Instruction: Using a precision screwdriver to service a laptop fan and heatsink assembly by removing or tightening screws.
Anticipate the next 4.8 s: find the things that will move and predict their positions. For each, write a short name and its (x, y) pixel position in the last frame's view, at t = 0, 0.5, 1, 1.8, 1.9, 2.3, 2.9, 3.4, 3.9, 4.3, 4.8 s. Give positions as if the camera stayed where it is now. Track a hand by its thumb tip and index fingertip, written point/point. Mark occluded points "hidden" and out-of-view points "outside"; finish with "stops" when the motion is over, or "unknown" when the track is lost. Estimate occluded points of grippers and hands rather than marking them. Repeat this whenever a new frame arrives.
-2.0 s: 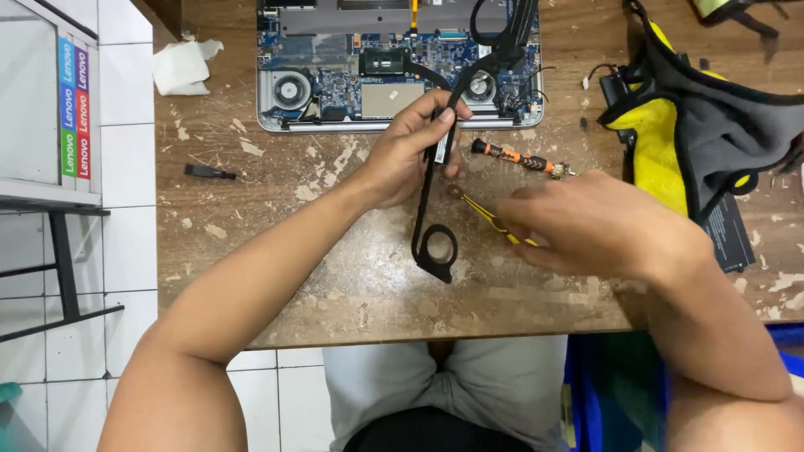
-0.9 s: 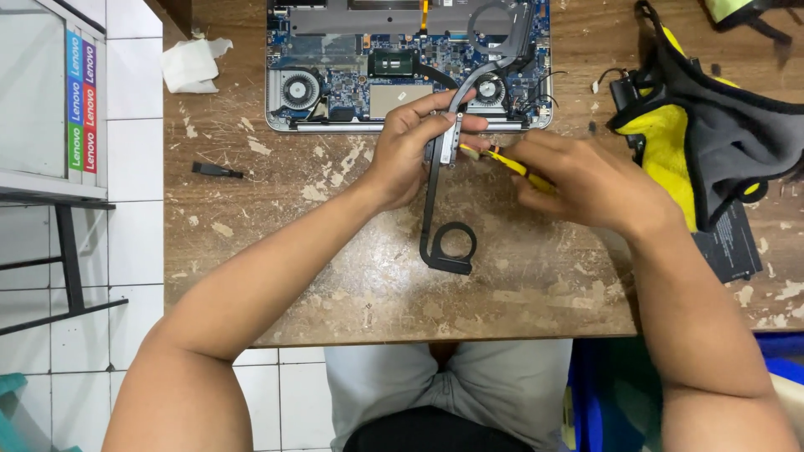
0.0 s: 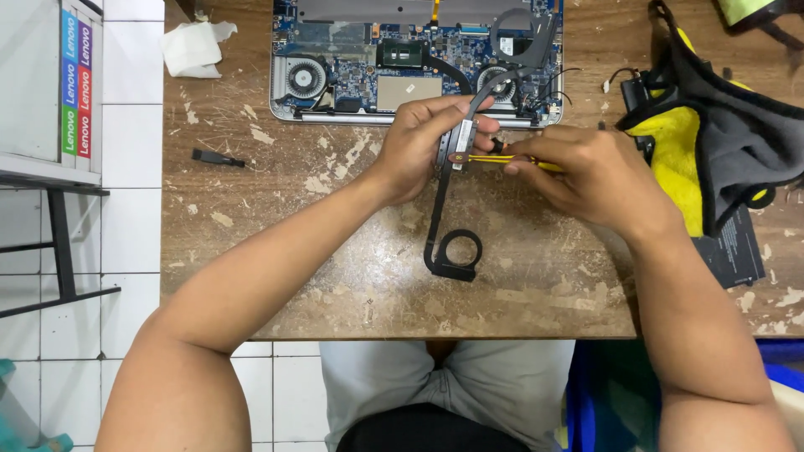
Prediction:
yellow toothbrush: (515, 159) (520, 157) (519, 153) (519, 162) (526, 148) (534, 139) (522, 157) (527, 143) (527, 139) (529, 138) (525, 153)
right hand: (513, 169)/(516, 159) (518, 162)/(528, 162) (513, 161)/(518, 153) (515, 168)/(524, 166) (522, 152)/(530, 147) (531, 142)/(537, 142) (519, 160)/(522, 155) (521, 147)/(534, 144) (524, 144)/(534, 142) (526, 143)/(534, 138) (521, 160)/(526, 154)

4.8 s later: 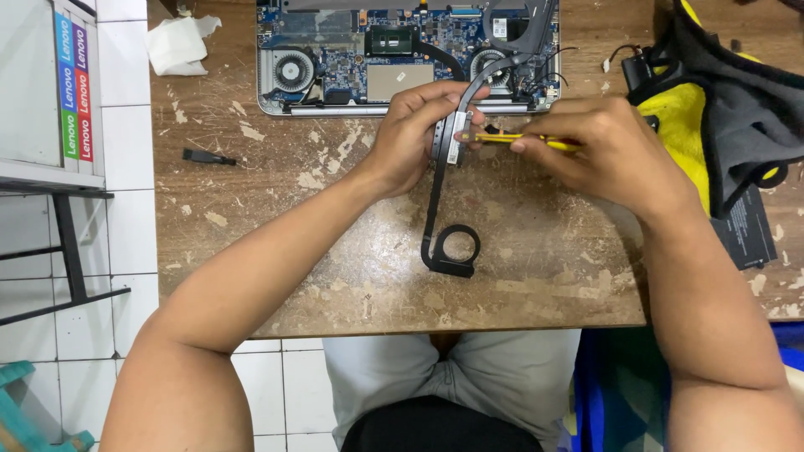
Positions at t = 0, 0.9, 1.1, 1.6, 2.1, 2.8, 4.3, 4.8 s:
yellow toothbrush: (520, 139) (517, 139) (523, 124) (517, 141) (519, 136) (518, 133) (510, 125) (496, 150)
left hand: (458, 98)/(479, 91) (453, 98)/(477, 93) (455, 95)/(483, 88) (453, 96)/(480, 89) (455, 98)/(480, 93) (454, 96)/(481, 90) (460, 92)/(489, 86) (449, 80)/(494, 93)
right hand: (516, 147)/(522, 141) (515, 147)/(519, 139) (520, 128)/(528, 127) (512, 149)/(515, 143) (515, 146)/(518, 134) (515, 145)/(513, 123) (504, 131)/(517, 124) (491, 156)/(499, 144)

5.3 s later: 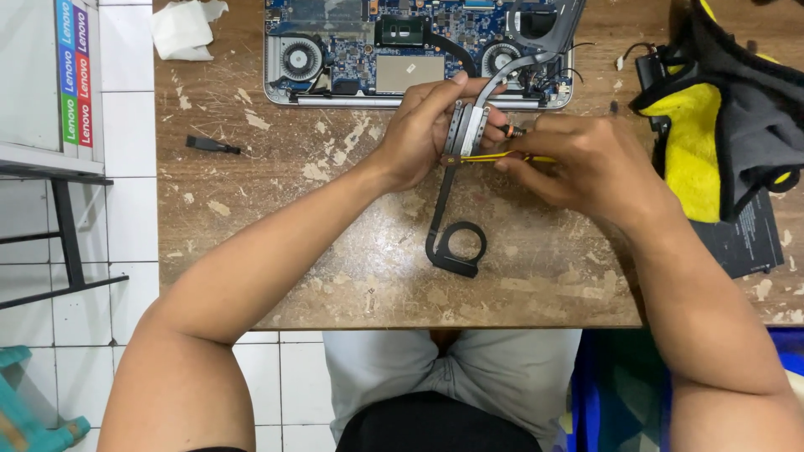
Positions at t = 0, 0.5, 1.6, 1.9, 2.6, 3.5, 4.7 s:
yellow toothbrush: (506, 157) (507, 165) (498, 181) (498, 177) (491, 198) (480, 226) (497, 174)
right hand: (506, 164)/(501, 149) (506, 173)/(516, 168) (496, 187)/(502, 181) (497, 184)/(501, 178) (484, 205)/(492, 188) (470, 233)/(474, 217) (488, 176)/(504, 171)

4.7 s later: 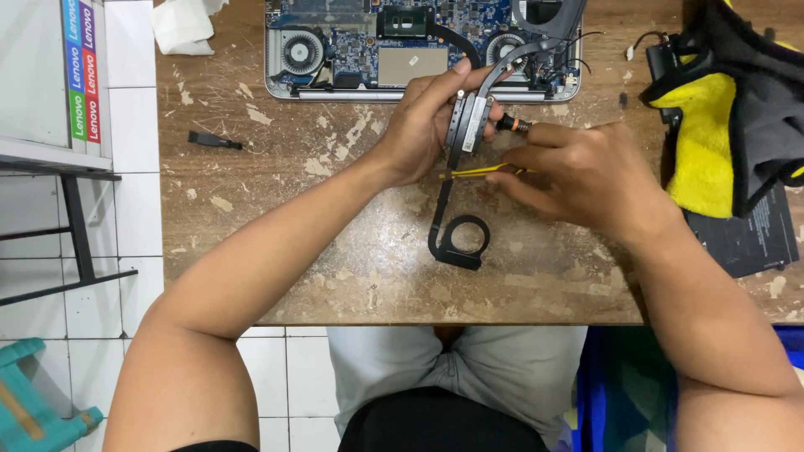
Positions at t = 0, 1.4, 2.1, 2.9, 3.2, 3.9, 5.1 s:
yellow toothbrush: (502, 168) (550, 97) (594, 63) (571, 80) (553, 91) (530, 119) (510, 139)
left hand: (465, 68)/(501, 74) (488, 105)/(510, 77) (476, 107)/(501, 69) (472, 103)/(496, 67) (475, 91)/(498, 66) (457, 63)/(511, 66) (437, 55)/(522, 54)
right hand: (493, 171)/(510, 165) (545, 93)/(558, 96) (594, 59)/(607, 72) (571, 76)/(582, 85) (552, 90)/(560, 94) (524, 120)/(537, 117) (506, 153)/(509, 136)

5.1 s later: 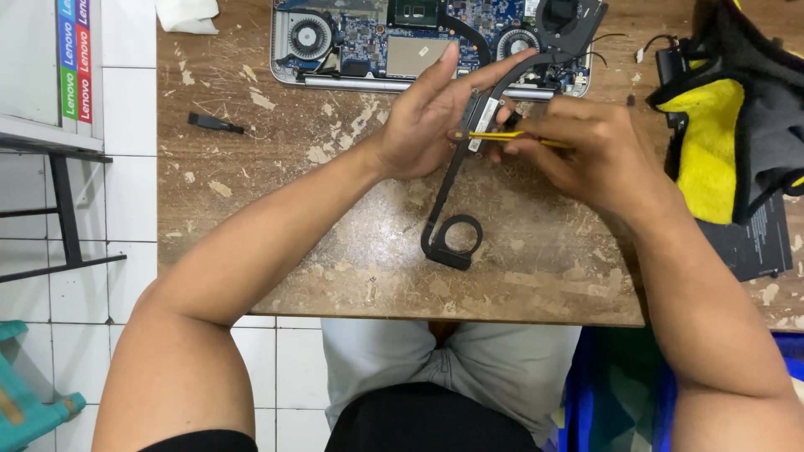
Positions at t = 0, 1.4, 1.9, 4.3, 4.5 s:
black laptop heatsink assembly: (479, 124) (478, 134) (477, 137) (464, 138) (465, 137)
yellow toothbrush: (516, 136) (542, 124) (538, 124) (528, 124) (528, 124)
left hand: (449, 46)/(532, 50) (505, 106)/(529, 86) (511, 115)/(531, 96) (496, 113)/(521, 94) (502, 106)/(519, 102)
right hand: (511, 150)/(515, 133) (525, 132)/(531, 124) (526, 135)/(533, 111) unknown

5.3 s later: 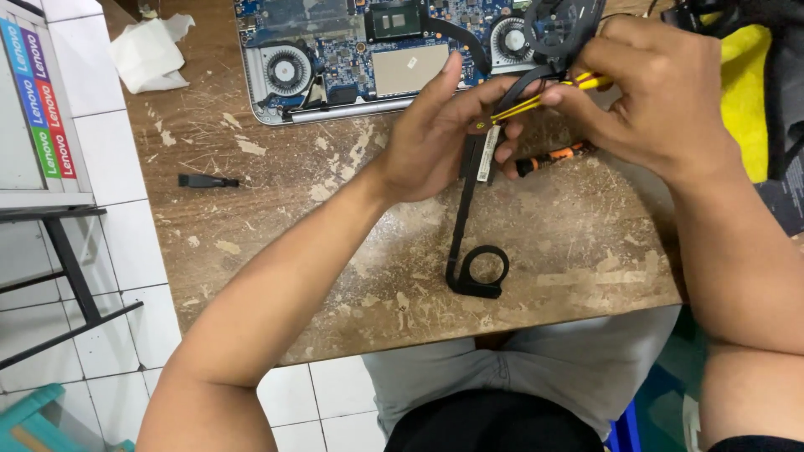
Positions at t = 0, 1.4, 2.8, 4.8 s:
yellow toothbrush: (553, 95) (548, 104) (553, 111) (536, 102)
left hand: (454, 59)/(550, 95) (460, 63)/(553, 90) (467, 67)/(557, 99) (517, 139)/(534, 90)
right hand: (538, 85)/(587, 79) (515, 112)/(575, 93) (499, 129)/(561, 93) unknown

